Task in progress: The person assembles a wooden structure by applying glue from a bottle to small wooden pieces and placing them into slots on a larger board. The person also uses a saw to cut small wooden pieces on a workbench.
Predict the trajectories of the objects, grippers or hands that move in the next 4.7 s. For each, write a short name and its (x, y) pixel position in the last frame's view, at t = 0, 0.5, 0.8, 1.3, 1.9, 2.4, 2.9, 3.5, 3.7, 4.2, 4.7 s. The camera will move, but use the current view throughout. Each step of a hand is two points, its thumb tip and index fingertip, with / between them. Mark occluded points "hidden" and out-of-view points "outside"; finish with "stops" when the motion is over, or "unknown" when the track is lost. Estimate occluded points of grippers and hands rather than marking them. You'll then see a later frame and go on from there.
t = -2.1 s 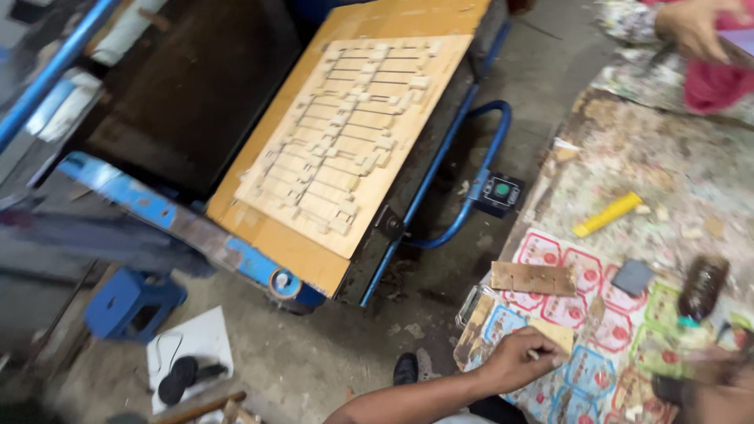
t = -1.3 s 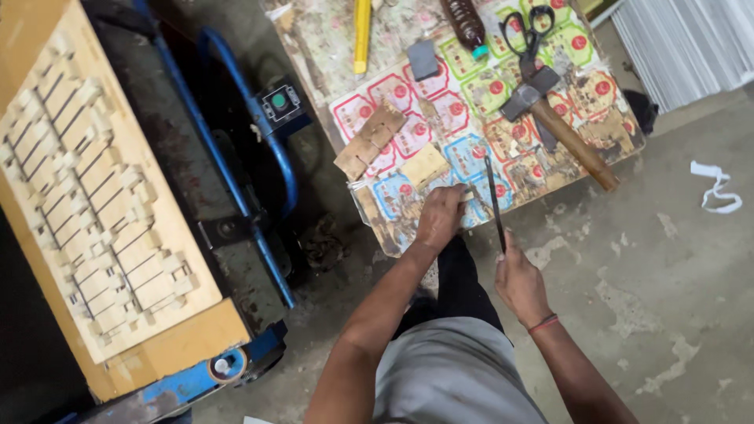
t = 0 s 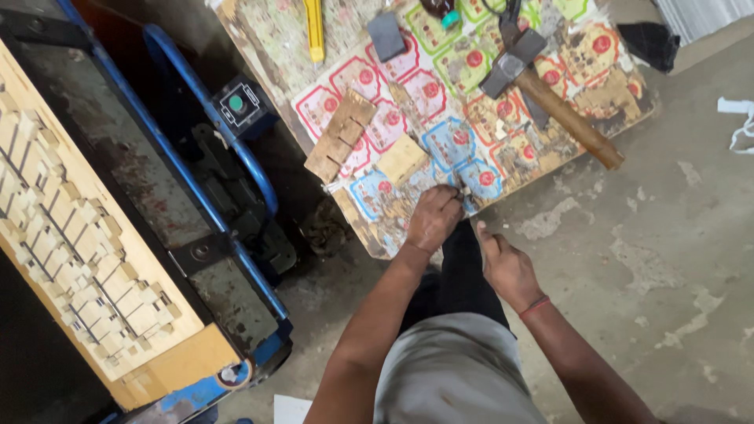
dark hacksaw blade: (476, 219) (463, 191) (455, 175) (462, 180) (467, 207) (464, 204) (450, 177) (453, 172) (453, 173) (458, 197) (450, 178)
right hand: (486, 242)/(477, 213) (486, 240)/(476, 212) (486, 240)/(477, 213) (479, 223)/(476, 196) (480, 238)/(471, 210) (480, 240)/(469, 213) (473, 231)/(464, 205) (476, 220)/(472, 193) (477, 228)/(474, 202) (469, 236)/(464, 210) (470, 238)/(465, 212)

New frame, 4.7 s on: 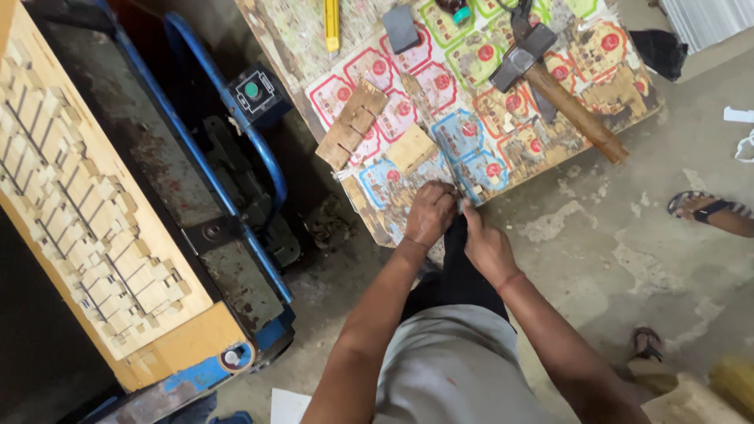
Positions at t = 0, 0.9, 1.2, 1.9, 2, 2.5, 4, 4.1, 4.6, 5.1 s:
dark hacksaw blade: (457, 177) (484, 142) (466, 104) (461, 131) stops
brown glue bottle with green cap: (452, 6) (452, 6) (452, 6) (452, 6) (452, 6) (452, 6) outside (420, 8) (216, 234) (130, 241)
small pale wooden pieces: (457, 193) (457, 181) (457, 183) (458, 190) (454, 197) (420, 233) (261, 232) (250, 253) (214, 315) (160, 315)
left hand: (456, 206)/(456, 198) (451, 195)/(450, 178) (446, 190)/(447, 170) (423, 203)/(427, 198) (419, 203)/(425, 198) (401, 215)/(413, 212) (268, 227)/(253, 213) (256, 246)/(242, 232) (215, 320)/(213, 304) (160, 313)/(159, 305)
right hand: (476, 235)/(471, 209) (491, 199)/(498, 168) (492, 160)/(489, 137) (461, 195)/(455, 183) (451, 204)/(448, 189) (426, 242)/(412, 216) outside (413, 6)/(404, 0) (184, 248)/(185, 237) (65, 234)/(78, 241)

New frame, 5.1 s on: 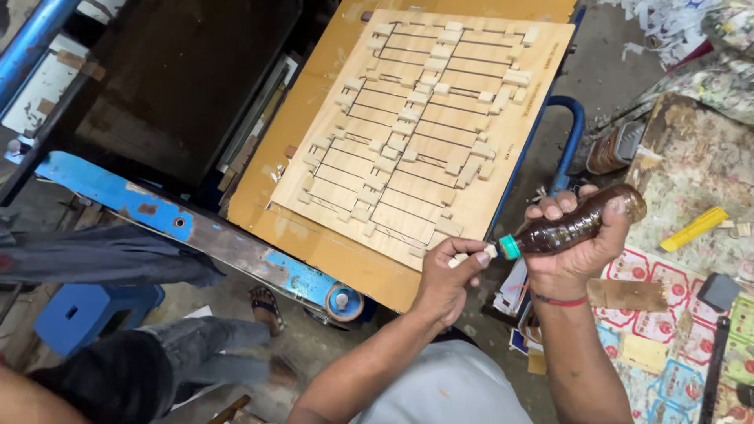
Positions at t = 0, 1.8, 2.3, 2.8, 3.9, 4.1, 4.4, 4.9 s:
brown glue bottle with green cap: (574, 223) hidden hidden (493, 195) (456, 146) (450, 143) (444, 138) (437, 126)
small pale wooden pieces: (475, 254) (400, 30) (379, 46) (360, 40) (380, 172) (384, 178) (384, 177) (382, 167)
left hand: (486, 257)/(481, 248) (400, 31)/(401, 21) (383, 48)/(383, 39) (366, 36)/(368, 30) (374, 172)/(385, 164) (378, 179)/(383, 172) (376, 178)/(383, 167) (375, 169)/(379, 163)

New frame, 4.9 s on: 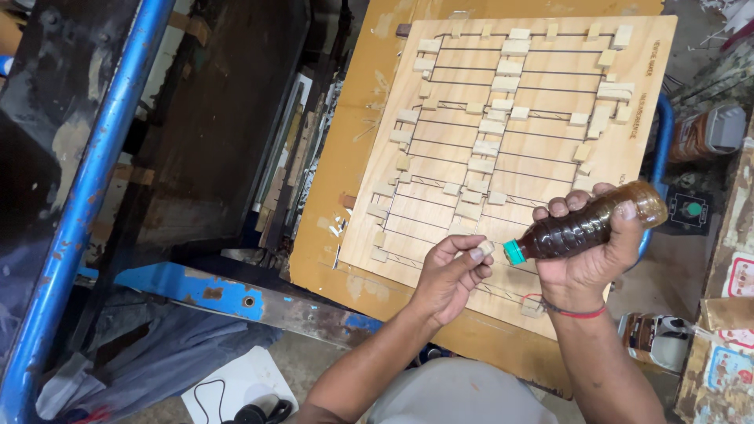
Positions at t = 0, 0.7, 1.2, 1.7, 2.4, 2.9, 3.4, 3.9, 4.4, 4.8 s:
brown glue bottle with green cap: (587, 224) (555, 203) (595, 209) (593, 212) (591, 212) (591, 227) (607, 268) (658, 326) (692, 370) (682, 367)
small pale wooden pieces: (484, 249) (471, 237) (389, 115) hidden hidden (375, 201) (435, 289) (406, 312) (401, 298) (412, 295)
left hand: (477, 253)/(477, 241) (469, 238)/(466, 231) (396, 117)/(397, 106) (407, 100)/(417, 95) (405, 99)/(406, 99) (375, 206)/(379, 197) (435, 292)/(442, 279) (406, 308)/(410, 302) (400, 295)/(404, 288) (410, 298)/(414, 287)
right hand: (628, 206)/(597, 198) (568, 193)/(571, 177) (621, 202)/(613, 193) (615, 209)/(613, 202) (615, 207)/(614, 197) (625, 217)/(605, 210) (652, 253)/(624, 254) (707, 330)/(665, 320) outside/(705, 364) outside/(702, 355)

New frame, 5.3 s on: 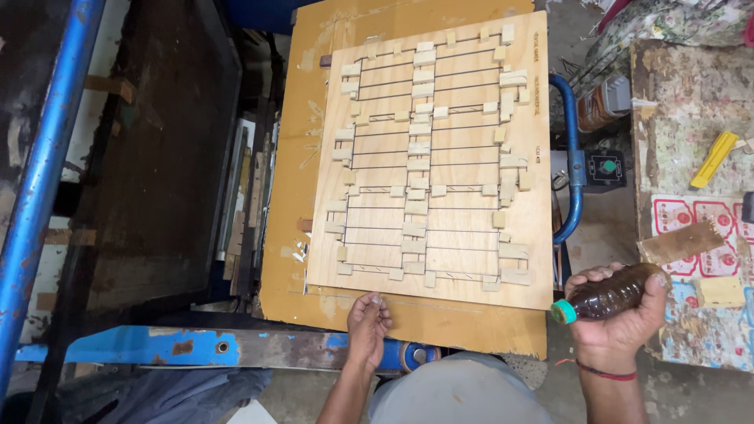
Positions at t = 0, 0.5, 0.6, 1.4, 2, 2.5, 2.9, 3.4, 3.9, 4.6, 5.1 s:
brown glue bottle with green cap: (610, 294) (601, 287) (602, 286) (601, 287) (597, 292) (591, 295) (606, 273) (641, 264) (638, 286) (631, 277) (621, 264)
small pale wooden pieces: (379, 303) (380, 292) (380, 293) (382, 292) (386, 295) (397, 289) (398, 308) (395, 317) (400, 311) (402, 302) (406, 299)
left hand: (377, 299)/(378, 295) (382, 295)/(379, 286) (381, 295)/(378, 287) (383, 293)/(384, 282) (384, 296)/(388, 286) (402, 288)/(402, 275) (405, 307)/(402, 293) (395, 321)/(391, 309) (398, 305)/(401, 297) (401, 305)/(404, 292) (407, 301)/(406, 287)
right hand: (659, 280)/(622, 278) (651, 270)/(610, 269) (650, 270)/(609, 269) (652, 272)/(611, 271) (638, 283)/(602, 284) (635, 284)/(598, 283) (654, 251)/(617, 251) (687, 244)/(645, 249) (687, 267)/(643, 270) (679, 257)/(638, 260) (648, 250)/(624, 249)

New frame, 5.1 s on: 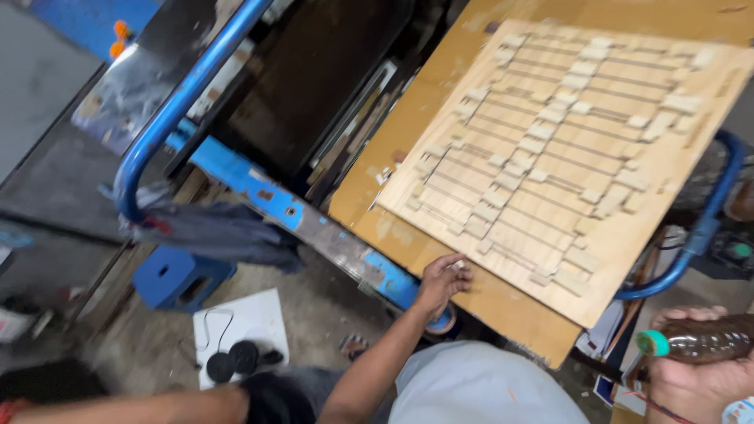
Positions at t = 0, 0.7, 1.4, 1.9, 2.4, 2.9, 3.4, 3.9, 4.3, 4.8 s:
brown glue bottle with green cap: (705, 339) (683, 344) (692, 358) (693, 360) (696, 357) (697, 352) (691, 345) stops
right hand: (749, 338)/(719, 326) (714, 338)/(707, 329) outside/(710, 352) outside/(705, 354) outside/(709, 345) outside/(713, 337) outside/(705, 334) outside/(706, 336) outside/(705, 335) outside/(712, 329)

